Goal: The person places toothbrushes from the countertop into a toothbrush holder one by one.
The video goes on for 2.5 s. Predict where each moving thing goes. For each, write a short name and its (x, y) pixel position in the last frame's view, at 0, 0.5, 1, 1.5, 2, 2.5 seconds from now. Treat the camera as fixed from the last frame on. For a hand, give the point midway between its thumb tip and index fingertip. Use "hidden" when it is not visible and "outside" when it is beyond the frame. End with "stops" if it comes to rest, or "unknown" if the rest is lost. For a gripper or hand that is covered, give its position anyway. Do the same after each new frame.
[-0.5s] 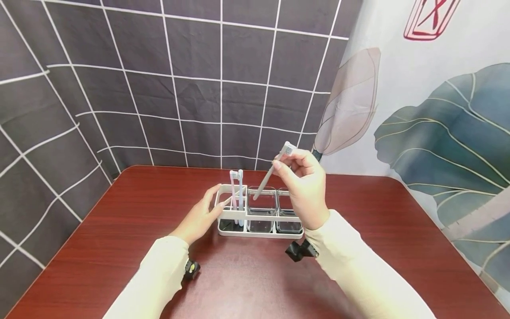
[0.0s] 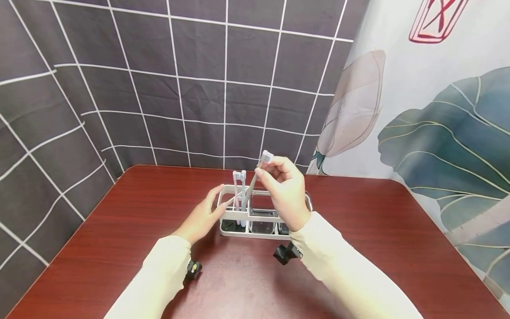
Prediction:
gray toothbrush: (255, 180) (245, 192) (241, 201) (239, 207) stops
right hand: (262, 170) (249, 179) (243, 188) (239, 196) (236, 198) (233, 199)

